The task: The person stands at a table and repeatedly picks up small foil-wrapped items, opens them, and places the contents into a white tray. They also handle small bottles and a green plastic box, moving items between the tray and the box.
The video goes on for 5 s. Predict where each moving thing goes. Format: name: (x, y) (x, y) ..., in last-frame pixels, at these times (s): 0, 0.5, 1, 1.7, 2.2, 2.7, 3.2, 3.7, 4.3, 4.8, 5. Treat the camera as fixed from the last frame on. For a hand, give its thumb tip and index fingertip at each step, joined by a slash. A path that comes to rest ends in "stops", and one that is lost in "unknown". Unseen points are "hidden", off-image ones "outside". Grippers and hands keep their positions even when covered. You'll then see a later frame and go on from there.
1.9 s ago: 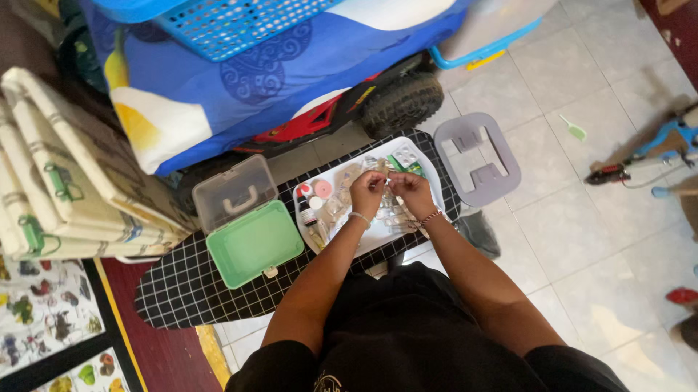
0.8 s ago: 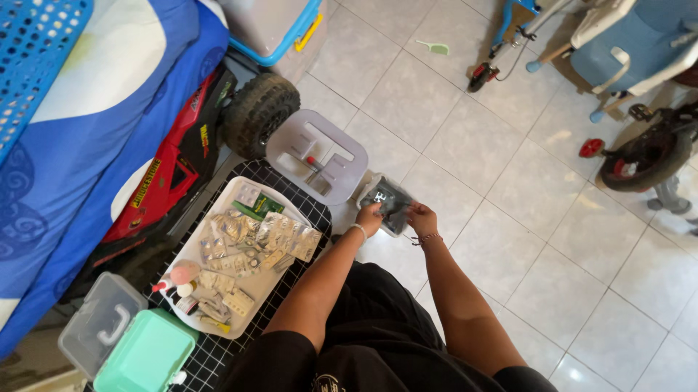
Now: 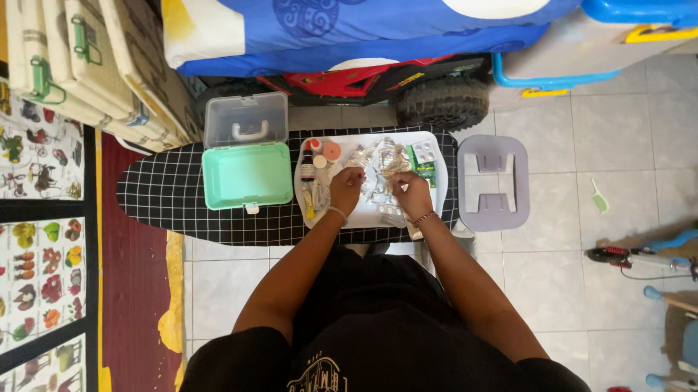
small scissors: hidden hidden (405, 181) (387, 167) (387, 163) (379, 171) (413, 179) (376, 176) (371, 160) (373, 162) (381, 157)
left hand: (359, 178)/(364, 175) (338, 182)/(341, 180) (359, 177)/(365, 170) (365, 151)/(366, 150) (363, 144)/(364, 140) (359, 158)/(360, 162) (355, 187)/(363, 167) (366, 199)/(357, 174) (365, 202)/(360, 177) (363, 203)/(365, 178) (365, 201)/(371, 177)
right hand: (392, 183)/(392, 178) (383, 178)/(388, 176) (405, 188)/(407, 173) (379, 171)/(382, 162) (377, 168)/(380, 159) (373, 178)/(375, 166) (415, 182)/(421, 173) (380, 179)/(374, 168) (369, 166)/(377, 158) (372, 169)/(377, 159) (376, 167)/(380, 157)

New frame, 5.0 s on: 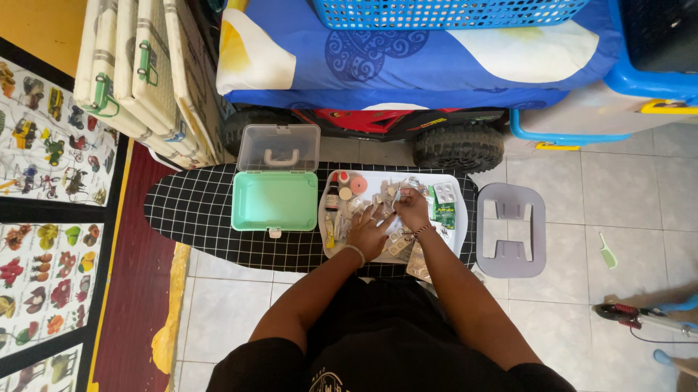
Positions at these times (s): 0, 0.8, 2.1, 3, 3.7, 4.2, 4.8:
small scissors: (400, 194) (415, 185) (398, 202) (396, 206) (394, 208) (400, 218) (378, 194)
blister pack with orange pills: (386, 196) (392, 181) (374, 169) (374, 180) (374, 185) (356, 183) (343, 184)
left hand: (385, 237)/(392, 214) (377, 176)/(381, 170) (381, 180)/(382, 176) (384, 189)/(381, 183) (380, 196)/(381, 190) (359, 189)/(362, 185) (340, 192)/(342, 186)
right hand: (395, 203)/(400, 193) (408, 185)/(412, 179) (395, 202)/(392, 196) (392, 206)/(390, 203) (393, 210)/(389, 206) (387, 233)/(402, 229) (388, 208)/(377, 189)

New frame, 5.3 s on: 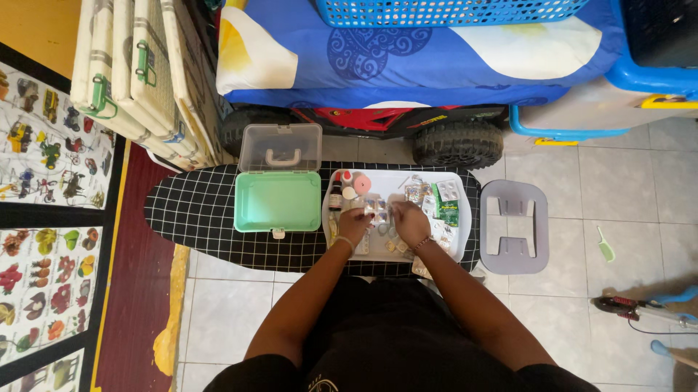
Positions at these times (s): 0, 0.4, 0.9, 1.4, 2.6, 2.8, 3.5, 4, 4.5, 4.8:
small scissors: hidden hidden hidden hidden (382, 252) (382, 252) (382, 252) (382, 252) (416, 226) (437, 224)
blister pack with orange pills: (374, 208) (385, 190) (388, 204) stops
blister pack offcut: (381, 221) (383, 211) (379, 206) (389, 207) (520, 336) hidden hidden hidden hidden hidden
left hand: (373, 216)/(372, 217) (378, 209)/(374, 196) (383, 225)/(382, 202) (385, 225)/(390, 206) (516, 335)/(528, 327) (506, 332)/(516, 321) (418, 236)/(424, 229) (370, 247)/(372, 243) (395, 229)/(397, 217) (426, 219)/(429, 214)
right hand: (395, 209)/(394, 204) (391, 191)/(397, 186) (392, 199)/(395, 193) (396, 212)/(397, 211) (529, 350)/(535, 344) (526, 350)/(531, 344) (445, 248)/(447, 241) (391, 255)/(399, 247) (422, 234)/(426, 233) (454, 222)/(441, 224)

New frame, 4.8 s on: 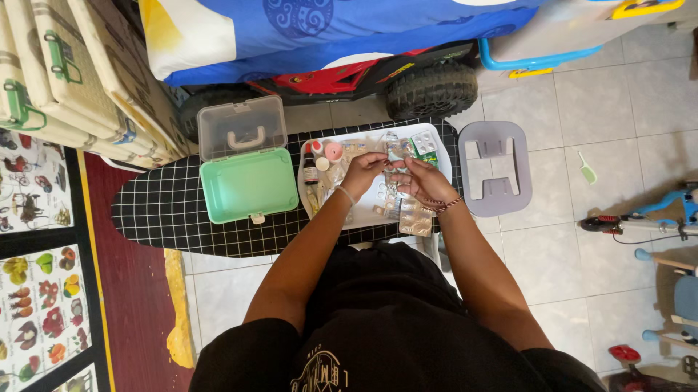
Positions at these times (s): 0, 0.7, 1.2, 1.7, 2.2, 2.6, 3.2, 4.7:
small scissors: (396, 166) (428, 183) (418, 188) (405, 160) (399, 149) (396, 147) (382, 175) (386, 170)
large silver foil pill strip: (390, 163) (390, 163) (386, 154) (384, 145) (378, 134) (373, 128) (355, 114) (368, 128)
left hand: (385, 163)/(388, 157) (395, 175)/(377, 170) (374, 171)/(375, 167) (370, 160)/(373, 162) (365, 144)/(365, 147) (361, 144)/(365, 145) (354, 133)/(355, 135) (363, 147)/(365, 139)
right hand: (409, 158)/(397, 163) (425, 181)/(421, 175) (413, 188)/(410, 182) (397, 161)/(400, 153) (392, 147)/(394, 141) (389, 146)/(392, 139) (381, 176)/(380, 170) (386, 168)/(383, 162)

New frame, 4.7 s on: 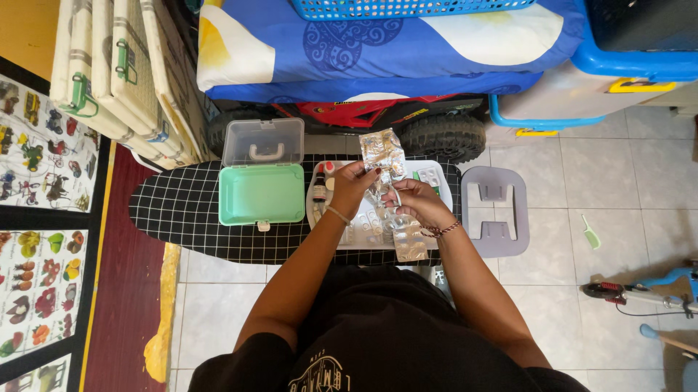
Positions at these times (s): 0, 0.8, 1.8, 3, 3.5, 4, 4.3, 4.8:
large silver foil pill strip: (383, 155) (386, 165) (387, 169) (386, 179) (371, 168) (373, 163) (375, 165) (377, 168)
left hand: (376, 172)/(378, 165) (379, 185)/(381, 175) (380, 190)/(384, 179) (376, 186)/(378, 187) (371, 180)/(372, 178) (373, 176)/(375, 174) (377, 179)/(378, 178) (379, 182)/(379, 180)
right hand: (395, 193)/(392, 188) (391, 196)/(390, 196) (388, 199)/(390, 194) (401, 200)/(399, 192) (396, 206)/(404, 203) (388, 208)/(386, 196) stops

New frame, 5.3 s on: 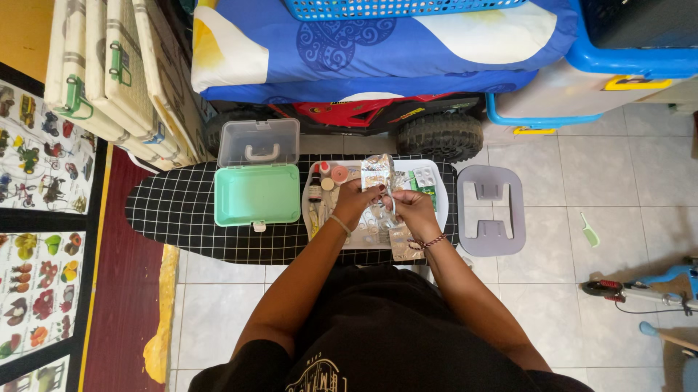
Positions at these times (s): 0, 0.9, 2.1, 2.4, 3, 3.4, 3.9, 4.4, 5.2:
large silver foil pill strip: (376, 172) (379, 172) (375, 179) (375, 182) (363, 182) (365, 185) (363, 188) (367, 192) (368, 194)
left hand: (381, 188)/(381, 187) (380, 188)/(382, 185) (383, 193)/(383, 195) (379, 196)/(382, 195) (369, 186)/(362, 180) (369, 193)/(365, 184) (370, 195)/(367, 186) (368, 196)/(370, 188) (365, 198)/(371, 195)
right hand: (385, 199)/(386, 199) (389, 195)/(384, 205) (386, 197)/(391, 203) (385, 200)/(390, 205) (385, 224)/(397, 220) (399, 221)/(402, 217) (377, 199)/(381, 196) (382, 197)/(380, 186) (391, 208)/(387, 207)

